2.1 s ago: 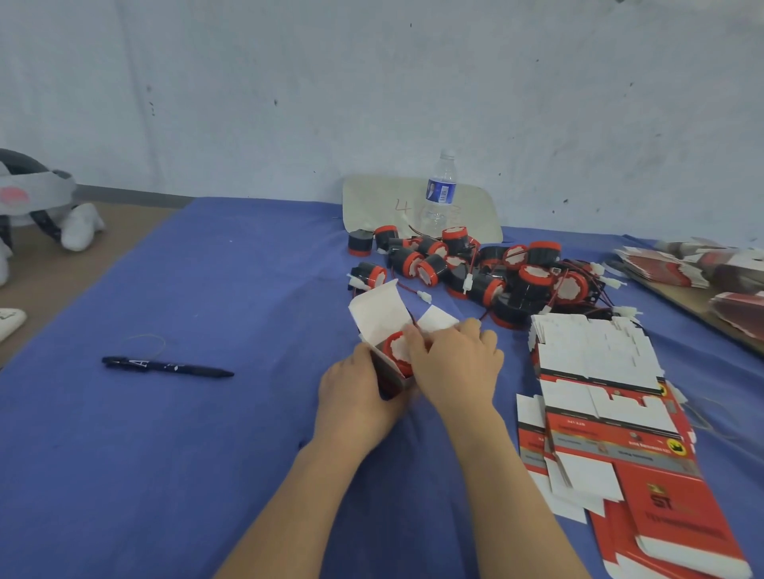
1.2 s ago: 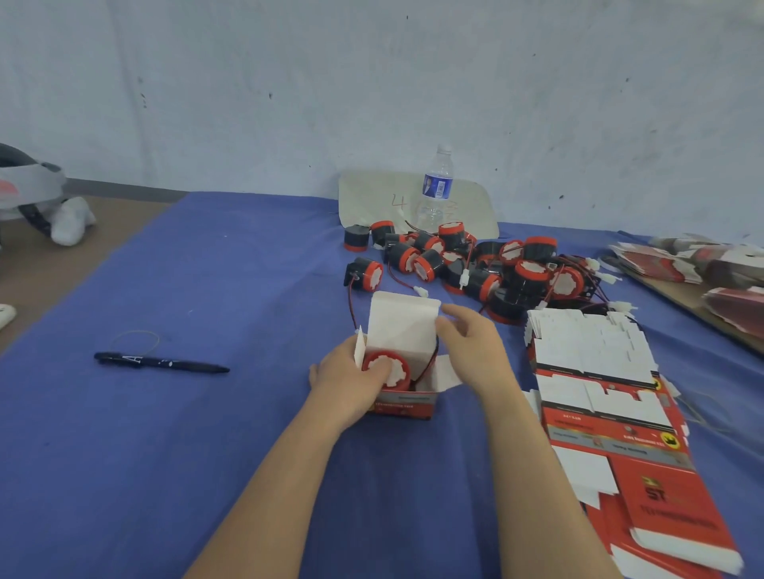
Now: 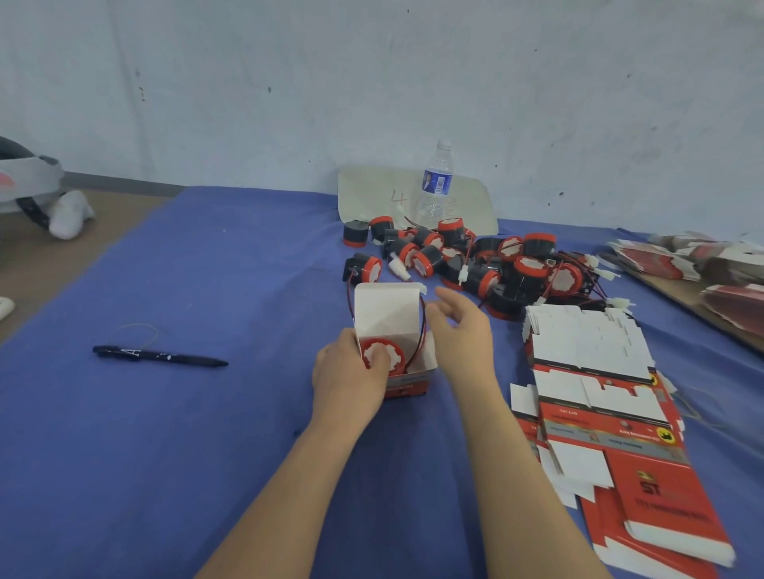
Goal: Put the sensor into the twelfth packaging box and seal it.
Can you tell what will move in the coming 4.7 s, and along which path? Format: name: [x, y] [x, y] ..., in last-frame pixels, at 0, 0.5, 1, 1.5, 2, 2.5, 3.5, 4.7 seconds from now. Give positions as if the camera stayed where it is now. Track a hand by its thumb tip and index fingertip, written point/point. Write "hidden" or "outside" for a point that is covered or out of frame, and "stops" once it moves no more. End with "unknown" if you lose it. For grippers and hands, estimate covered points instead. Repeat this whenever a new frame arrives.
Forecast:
red and white packaging box: [395, 363] [402, 366] [381, 357] [381, 357] [379, 357] [383, 358] [378, 352] [371, 350]
black and red wired sensor: [382, 356] [388, 359] [369, 352] [370, 352] [369, 351] [371, 352] [371, 349] [367, 347]
left hand: [377, 344]/[369, 337] [386, 343]/[380, 340] [363, 340]/[355, 335] [362, 340]/[355, 337] [361, 340]/[356, 341] [365, 339]/[358, 335] [365, 338]/[357, 341] [360, 337]/[352, 343]
right hand: [431, 301]/[436, 283] [438, 308]/[441, 287] [429, 300]/[440, 281] [414, 314]/[420, 326] [386, 328]/[406, 369] [398, 323]/[408, 332] [392, 325]/[390, 300] [394, 332]/[382, 337]

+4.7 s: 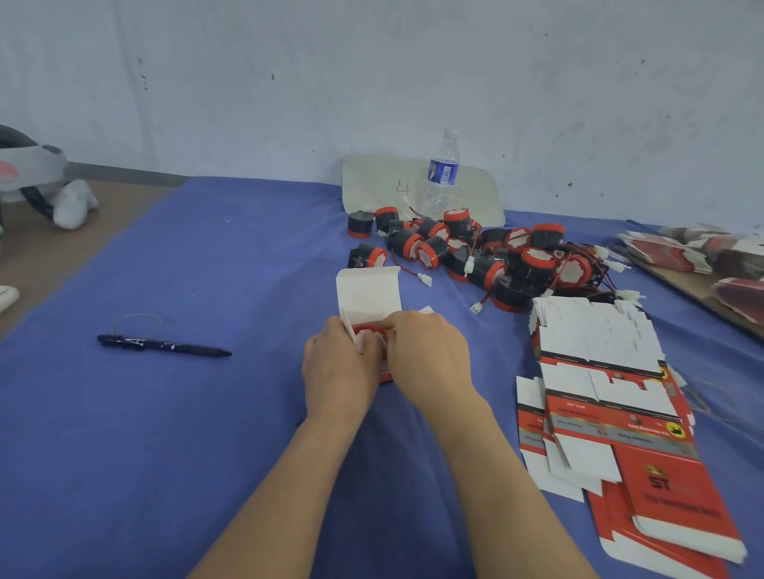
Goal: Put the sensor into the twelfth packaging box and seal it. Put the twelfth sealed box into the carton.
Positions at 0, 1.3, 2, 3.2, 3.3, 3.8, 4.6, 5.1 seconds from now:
red and white packaging box: [375, 341] [379, 343] [386, 353] [387, 340] [386, 333] outside hidden hidden
red and white packaging box: [618, 432] [618, 432] [618, 432] [618, 432] [618, 432] [618, 432] [624, 434] [631, 421]
left hand: [364, 328]/[356, 334] [359, 327]/[347, 291] [348, 328]/[377, 326] [359, 333]/[359, 326] [362, 331]/[369, 314] outside [595, 420]/[582, 389] [590, 391]/[576, 383]
right hand: [399, 323]/[387, 328] [402, 312]/[403, 334] [389, 350]/[377, 317] [405, 332]/[393, 328] [409, 329]/[397, 313] outside [667, 456]/[661, 454] [682, 436]/[692, 411]

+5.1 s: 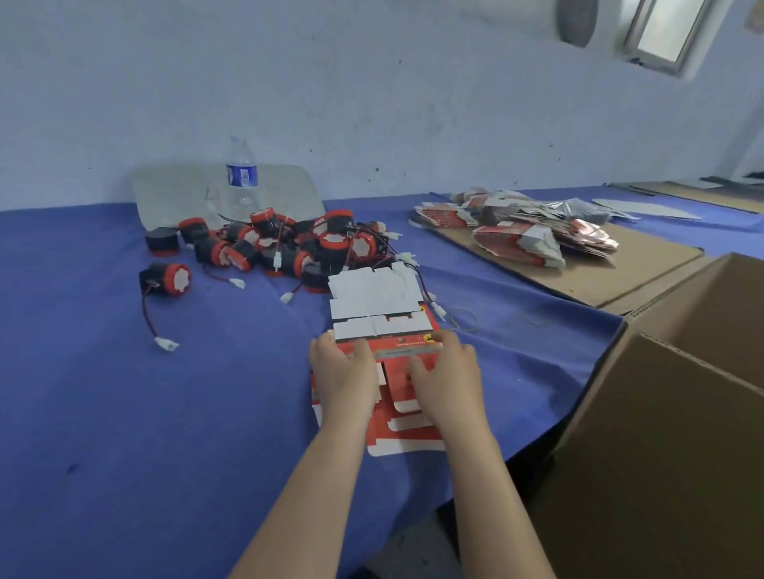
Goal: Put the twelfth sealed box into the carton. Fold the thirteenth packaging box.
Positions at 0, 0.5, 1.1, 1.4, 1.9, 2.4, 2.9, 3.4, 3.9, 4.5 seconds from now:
red and white packaging box: [386, 355] [389, 328] [172, 271] [110, 313] [156, 324] [152, 337] [152, 336] [153, 337] [153, 334] [137, 338]
left hand: [353, 342]/[351, 339] [345, 305]/[326, 299] [173, 260]/[138, 258] [123, 297]/[93, 289] [127, 302]/[118, 290] [109, 340]/[68, 301] [120, 337]/[104, 317] [121, 334]/[104, 311] [115, 314]/[130, 320] [125, 338]/[121, 311]
right hand: [418, 354]/[428, 333] [433, 319]/[439, 301] [205, 255]/[204, 233] [145, 288]/[145, 269] [170, 295]/[164, 290] [190, 316]/[176, 293] [186, 319]/[158, 303] [171, 316]/[164, 309] [172, 302]/[167, 316] [135, 311]/[119, 306]

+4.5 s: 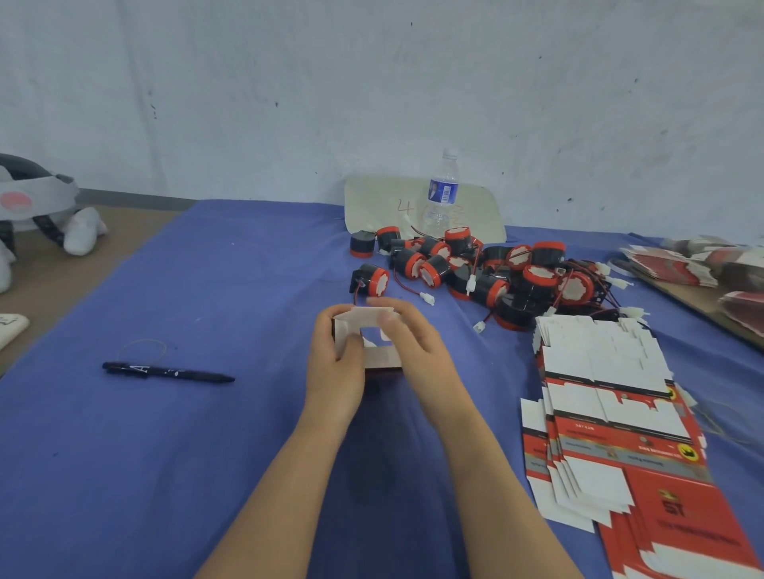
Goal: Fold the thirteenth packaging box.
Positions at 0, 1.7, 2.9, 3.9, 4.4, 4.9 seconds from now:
red and white packaging box: [371, 340] [375, 309] [378, 361] [396, 374] [388, 377] [389, 321]
left hand: [353, 335]/[361, 310] [358, 310]/[324, 272] [335, 295]/[340, 349] [346, 335]/[361, 323] [358, 308]/[356, 327] [338, 295]/[338, 305]
right hand: [376, 314]/[363, 306] [397, 310]/[403, 290] [415, 303]/[420, 362] [426, 293]/[428, 343] [402, 312]/[414, 340] [436, 297]/[427, 306]

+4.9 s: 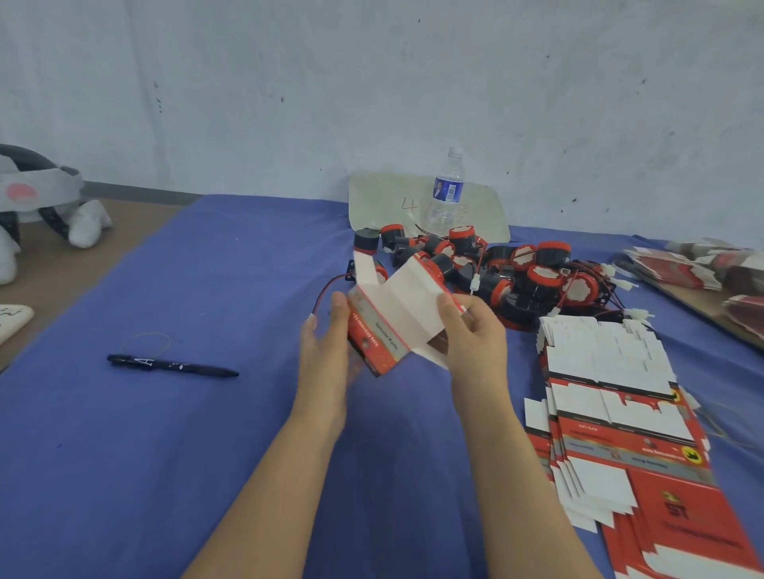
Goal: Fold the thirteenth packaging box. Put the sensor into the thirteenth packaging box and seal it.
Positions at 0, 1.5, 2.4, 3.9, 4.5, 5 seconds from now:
red and white packaging box: [394, 319] [301, 299] [394, 349] [393, 356] [396, 359] [389, 357]
black and red wired sensor: [365, 273] [365, 273] [409, 301] [382, 356] [384, 358] [377, 355]
left hand: [344, 292]/[343, 301] [284, 292]/[304, 297] [401, 381]/[383, 352] [387, 342]/[384, 354] [391, 345]/[370, 350] [384, 344]/[363, 348]
right hand: [441, 295]/[433, 304] [494, 355]/[507, 370] [426, 327]/[416, 279] [411, 322]/[400, 324] [425, 303]/[419, 315] [424, 300]/[409, 310]

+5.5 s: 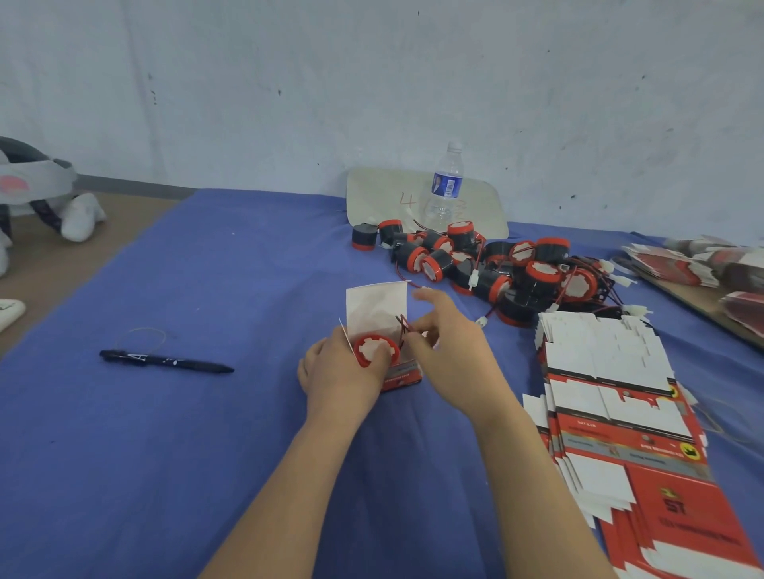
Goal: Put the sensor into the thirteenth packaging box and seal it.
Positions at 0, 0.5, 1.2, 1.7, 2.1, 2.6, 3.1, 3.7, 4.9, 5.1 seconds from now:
left hand: [383, 339]/[361, 343] [382, 340]/[364, 343] [380, 340]/[360, 341] [380, 340]/[359, 340] [384, 338]/[362, 342] [387, 341]/[368, 340] [394, 343]/[370, 339] [375, 316]/[372, 308] [389, 350]/[392, 326] [379, 349]/[394, 325]
right hand: [413, 328]/[405, 295] [423, 329]/[406, 334] [409, 333]/[411, 318] [412, 332]/[405, 335] [398, 325]/[389, 325] [411, 331]/[412, 317] [417, 338]/[442, 320] [401, 326]/[394, 340] [402, 339]/[392, 323] [399, 344]/[389, 332]

